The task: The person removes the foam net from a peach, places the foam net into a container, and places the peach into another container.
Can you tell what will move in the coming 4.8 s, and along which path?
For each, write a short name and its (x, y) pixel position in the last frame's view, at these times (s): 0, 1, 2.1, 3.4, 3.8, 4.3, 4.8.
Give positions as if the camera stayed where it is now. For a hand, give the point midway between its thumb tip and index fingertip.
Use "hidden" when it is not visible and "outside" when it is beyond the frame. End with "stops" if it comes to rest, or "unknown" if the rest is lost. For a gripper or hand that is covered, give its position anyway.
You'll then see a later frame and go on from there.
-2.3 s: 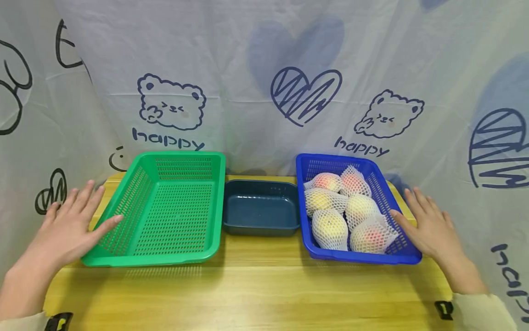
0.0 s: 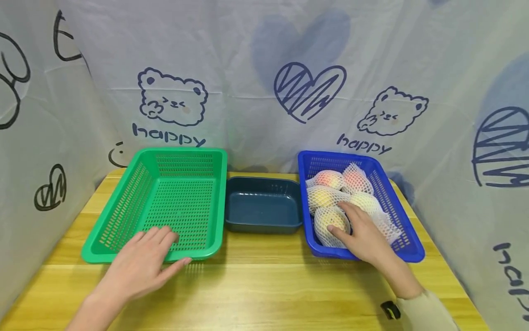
yellow-red peach: (331, 224) (329, 223) (329, 223) (326, 207) (314, 209) (287, 231) (266, 258)
white foam net: (331, 227) (328, 226) (328, 226) (325, 209) (314, 211) (286, 232) (265, 258)
right hand: (328, 212) (317, 217) (319, 218) (317, 204) (304, 207) (278, 229) (258, 256)

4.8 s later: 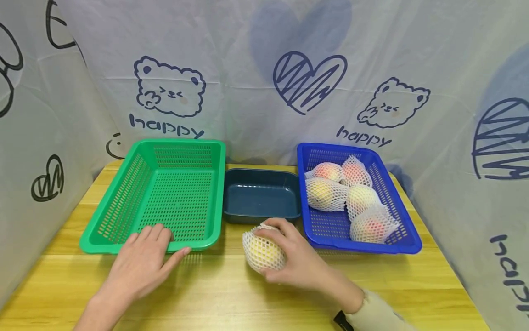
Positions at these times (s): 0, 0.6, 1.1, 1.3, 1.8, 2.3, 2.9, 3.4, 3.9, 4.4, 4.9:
yellow-red peach: (264, 250) (259, 263) (256, 264) (256, 264) (254, 260) (240, 246) stops
white foam net: (264, 250) (258, 263) (255, 263) (256, 264) (254, 260) (240, 247) stops
left hand: (183, 245) (183, 245) (183, 245) (183, 245) (183, 245) (182, 244) (183, 244) (183, 244) (183, 244) (184, 242) (207, 226)
right hand: (257, 248) (253, 259) (249, 262) (249, 261) (251, 254) (269, 232) (319, 219) (338, 228) (343, 239) stops

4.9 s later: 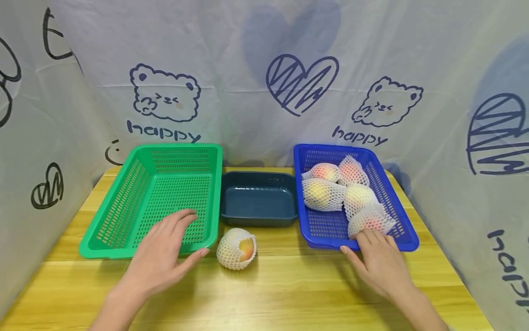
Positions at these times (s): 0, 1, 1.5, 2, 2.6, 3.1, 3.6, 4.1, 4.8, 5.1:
yellow-red peach: (237, 248) (237, 248) (237, 248) (239, 248) (240, 248) (243, 248) (249, 245) (252, 232) (248, 206) (245, 204)
white foam net: (235, 249) (235, 249) (235, 249) (241, 249) (243, 249) (245, 250) (251, 247) (253, 233) (245, 206) (242, 205)
left hand: (204, 228) (259, 239) (261, 243) (248, 246) (248, 248) (253, 248) (260, 243) (261, 228) (251, 197) (247, 194)
right hand: (341, 240) (341, 240) (341, 240) (341, 240) (341, 240) (341, 240) (341, 239) (334, 222) (281, 197) (268, 192)

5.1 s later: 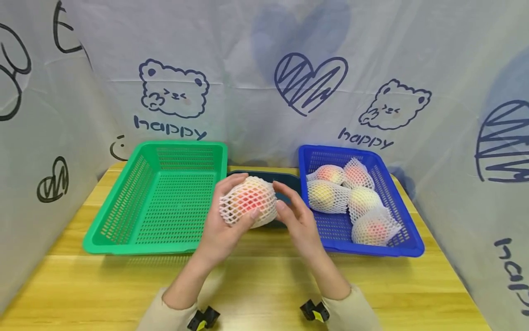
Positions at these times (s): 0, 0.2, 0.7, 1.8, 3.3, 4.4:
yellow-red peach: (250, 202) (254, 204) (260, 208) (268, 204) (255, 208) (248, 205)
white foam net: (249, 203) (252, 204) (258, 209) (266, 204) (257, 210) (259, 207)
left hand: (252, 193) (255, 194) (262, 199) (244, 203) (248, 207) (243, 202)

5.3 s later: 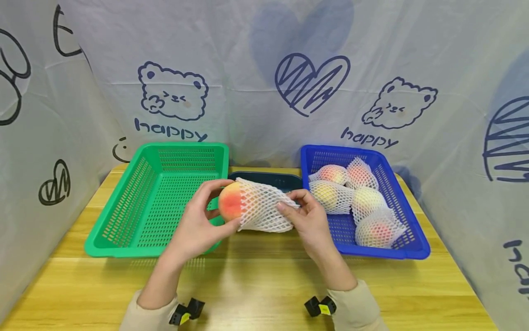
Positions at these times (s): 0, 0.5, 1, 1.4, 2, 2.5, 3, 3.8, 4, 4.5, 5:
yellow-red peach: (240, 203) (232, 200) (223, 195) (207, 186) (183, 155) (181, 151) (194, 168) (207, 175) stops
white foam net: (264, 207) (265, 204) (264, 203) (270, 195) (268, 178) (254, 177) (249, 187) (249, 197) stops
left hand: (237, 200) (231, 197) (223, 193) (206, 183) (185, 152) (187, 145) (197, 163) (209, 169) (210, 168) (208, 166) (207, 155)
right hand: (280, 202) (282, 200) (283, 200) (291, 188) (279, 168) (264, 171) (259, 178) (263, 191) (262, 192) (262, 189) (256, 176)

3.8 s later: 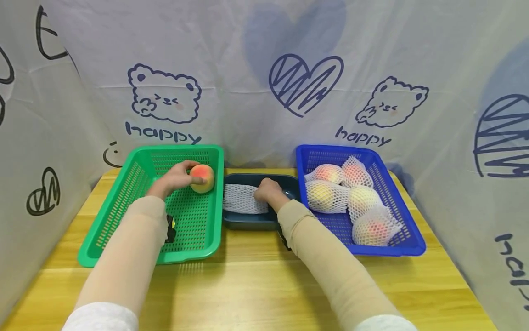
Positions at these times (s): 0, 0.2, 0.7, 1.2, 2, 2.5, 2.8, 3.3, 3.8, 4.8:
left hand: (204, 172) (205, 171) (202, 169) (202, 157) (193, 177) (188, 213) (193, 232) (195, 247) (192, 255) (190, 254)
right hand: (259, 193) (258, 193) (258, 190) (252, 178) (279, 150) (322, 165) (342, 173) (360, 192) (356, 210) (348, 227)

